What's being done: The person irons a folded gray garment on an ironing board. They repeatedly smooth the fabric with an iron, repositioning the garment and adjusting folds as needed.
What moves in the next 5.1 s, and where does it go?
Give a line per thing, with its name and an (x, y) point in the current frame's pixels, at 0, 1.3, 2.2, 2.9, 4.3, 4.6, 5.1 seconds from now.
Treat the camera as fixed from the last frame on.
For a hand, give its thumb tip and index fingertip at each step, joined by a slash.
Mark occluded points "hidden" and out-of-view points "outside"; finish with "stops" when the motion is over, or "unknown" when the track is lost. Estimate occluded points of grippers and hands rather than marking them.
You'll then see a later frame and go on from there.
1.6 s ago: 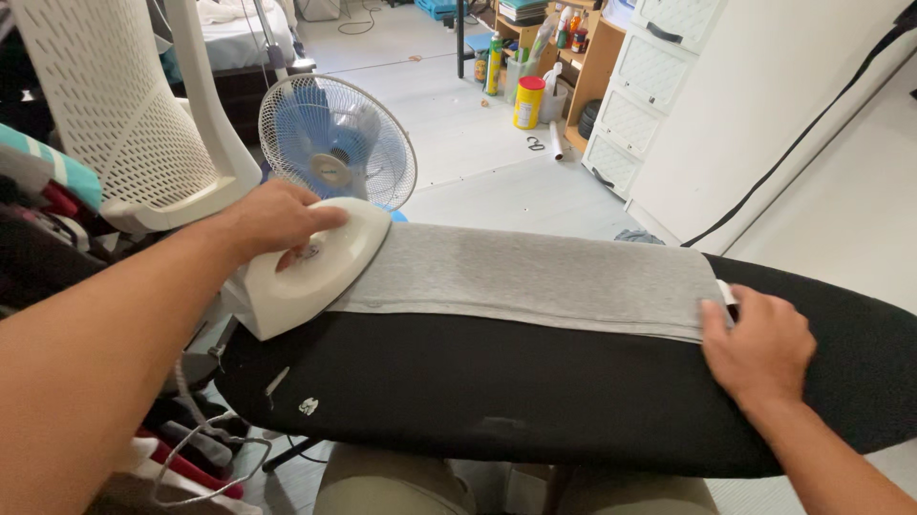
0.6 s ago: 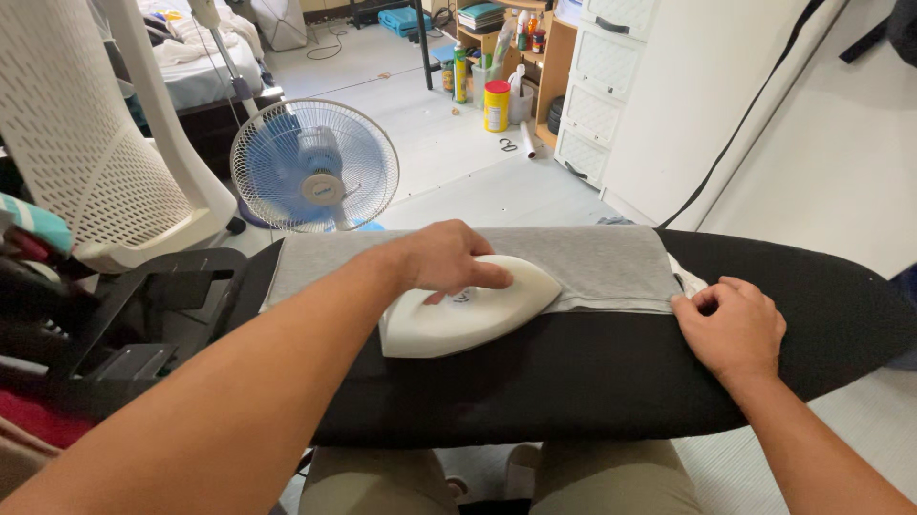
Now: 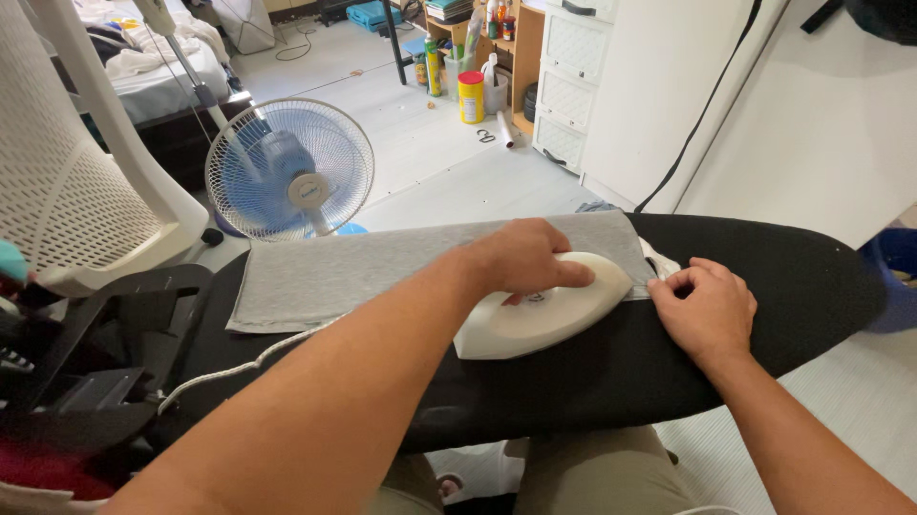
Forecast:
white clothes iron: (539, 306) (591, 329) (561, 274) (364, 283) (228, 336) (239, 281) (227, 313)
left hand: (589, 280)/(561, 280) (634, 275)/(607, 284) (581, 218)/(569, 219) (374, 219)/(364, 230) (226, 270)/(216, 288) (230, 225)/(236, 258) (255, 265)/(252, 268)
right hand: (654, 283)/(667, 292) (663, 287)/(657, 276) (644, 287)/(646, 277) (643, 288)/(645, 277) (451, 269)/(474, 232) (456, 282)/(481, 243) (639, 263)/(666, 264)

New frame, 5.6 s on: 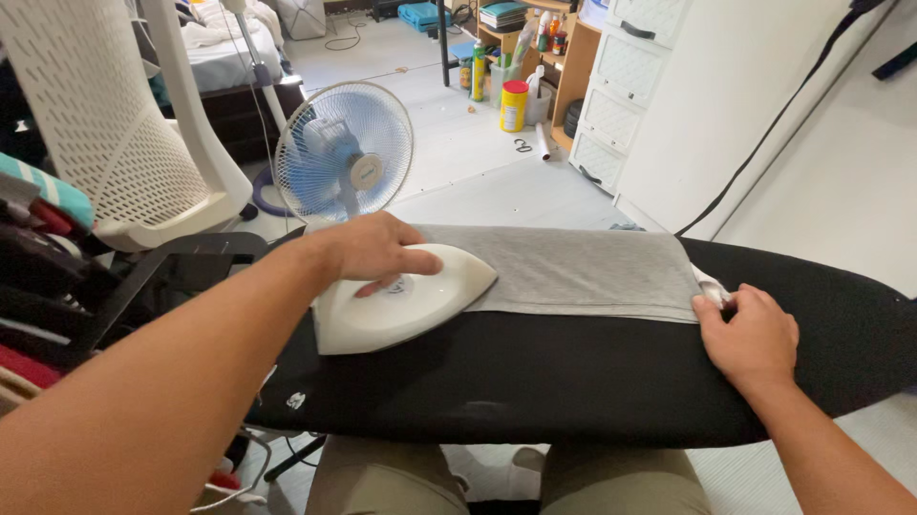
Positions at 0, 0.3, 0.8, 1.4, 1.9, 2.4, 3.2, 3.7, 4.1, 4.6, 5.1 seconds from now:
white clothes iron: (397, 298) (487, 298) (631, 310) (666, 314) (645, 333) (663, 295) (518, 273) (389, 269) (355, 279) (349, 213) (316, 279)
left hand: (435, 268)/(421, 274) (532, 273)/(510, 276) (685, 286)/(647, 290) (717, 284)/(687, 273) (701, 278)/(663, 286) (700, 248)/(677, 244) (542, 212)/(526, 215) (406, 206)/(389, 220) (367, 215)/(358, 234) (317, 149)/(328, 169) (322, 222)/(315, 255)
right hand: (697, 296)/(728, 308) (704, 304)/(731, 308) (712, 312)/(759, 271) (731, 318)/(776, 270) (719, 315)/(705, 302) (709, 312)/(706, 307) (706, 309)/(706, 304) (695, 308)/(703, 304) (559, 277)/(579, 244) (507, 272)/(531, 233) (510, 275)/(533, 238)

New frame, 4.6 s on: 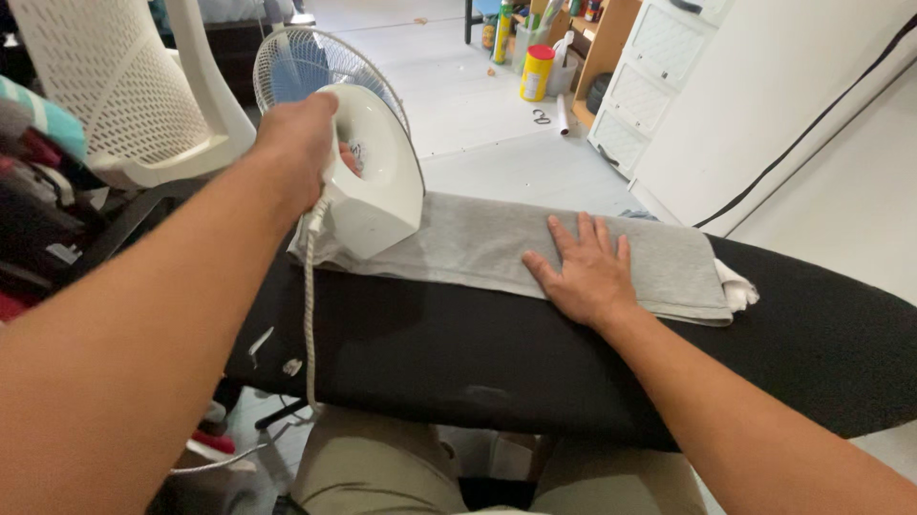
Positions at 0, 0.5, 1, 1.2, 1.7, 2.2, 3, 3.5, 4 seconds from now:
white clothes iron: (365, 175) (324, 243) (324, 221) (322, 239) (391, 271) (510, 287) (607, 310) (656, 328) (670, 335)
left hand: (336, 98)/(346, 123) (335, 181)/(324, 217) (359, 178)/(340, 186) (366, 208)/(349, 206) (432, 255)/(413, 251) (565, 264)/(538, 263) (670, 284)/(627, 286) (730, 276)/(681, 308) (742, 291)/(692, 316)
right hand: (530, 255)/(558, 215) (532, 259)/(560, 221) (672, 278)/(727, 261) (696, 294)/(718, 303) (720, 302)/(735, 303) (732, 304)/(742, 307) (699, 231)/(712, 252) (727, 269)/(737, 304) (735, 307)/(740, 325)

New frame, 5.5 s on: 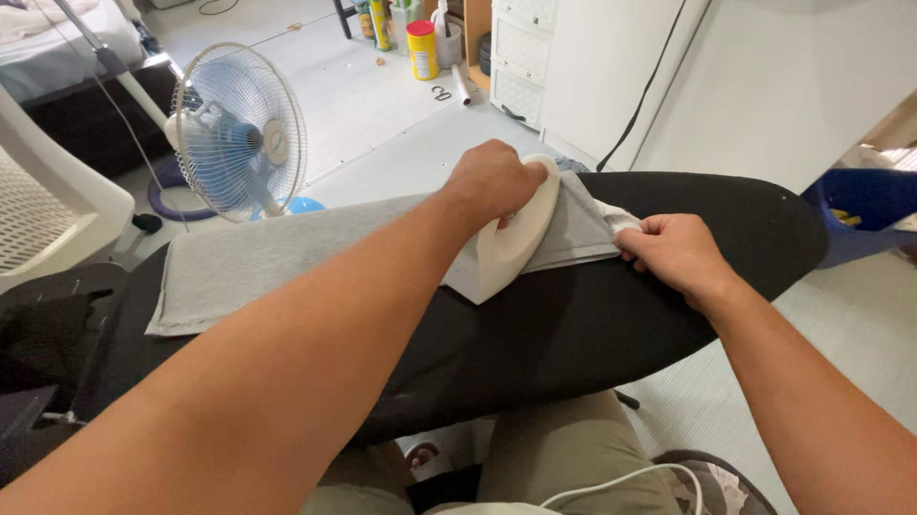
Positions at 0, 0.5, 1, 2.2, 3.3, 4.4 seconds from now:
white clothes iron: (503, 232) (522, 234) (535, 288) (481, 248) (179, 316) (172, 278)
left hand: (539, 169)/(513, 205) (567, 173)/(535, 192) (587, 232)/(552, 253) (500, 183)/(491, 187) (163, 240)/(161, 261) (162, 206)/(167, 241)
right hand: (619, 237)/(621, 251) (622, 235)/(626, 250) (615, 239)/(628, 242) (609, 249)/(631, 233) (485, 237)/(494, 188) (411, 269)/(433, 217)

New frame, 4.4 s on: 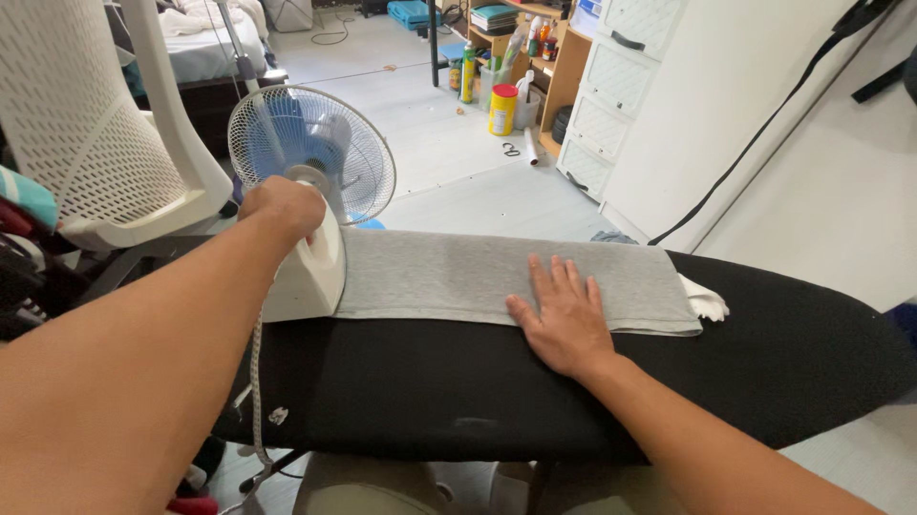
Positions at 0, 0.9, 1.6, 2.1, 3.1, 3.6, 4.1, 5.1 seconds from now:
white clothes iron: (302, 257) (371, 299) (553, 317) (636, 328) (637, 348) (541, 310) (581, 277) (626, 310)
left hand: (316, 194)/(306, 225) (407, 270)/(388, 280) (602, 298)/(576, 295) (693, 312)/(653, 307) (695, 317)/(651, 322) (585, 245)/(557, 282) (624, 220)/(596, 250) (679, 257)/(647, 278)
right hand: (513, 298)/(537, 255) (698, 314)/(720, 334) (706, 325)/(728, 336) (714, 336)/(742, 311) (726, 331)/(732, 288) (679, 247)/(689, 274) (669, 245)/(676, 271) (679, 286)/(701, 293)

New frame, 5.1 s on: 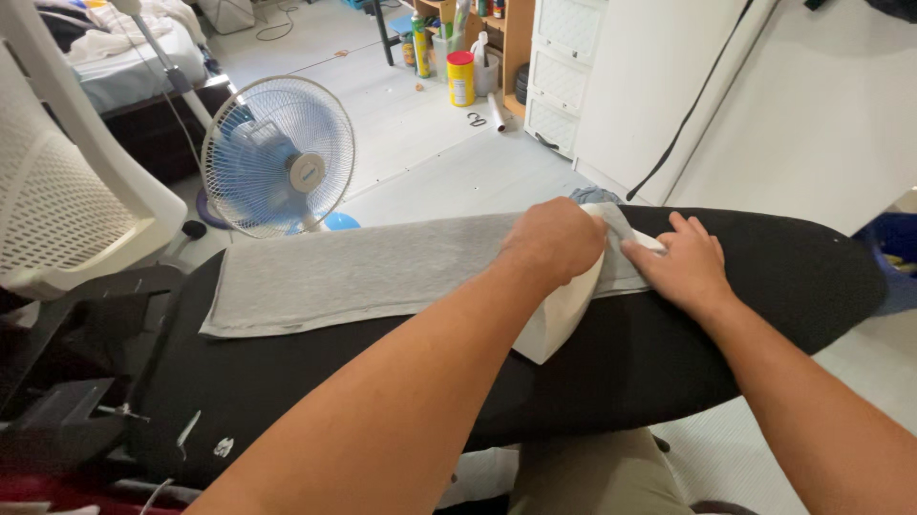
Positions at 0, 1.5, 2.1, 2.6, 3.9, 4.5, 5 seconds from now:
white clothes iron: (557, 286) (602, 306) (586, 310) (574, 278) (232, 311) (84, 363) (70, 331)
left hand: (599, 223)/(576, 249) (656, 257)/(618, 273) (626, 257)/(611, 266) (596, 223)/(586, 225) (235, 242)/(224, 262) (84, 284)/(82, 335) (245, 252)/(223, 262)
right hand: (626, 247)/(653, 249) (663, 294)/(683, 267) (662, 289)/(643, 272) (637, 287)/(645, 277) (639, 288)/(649, 281) (642, 280)/(656, 273) (612, 207)/(648, 236)

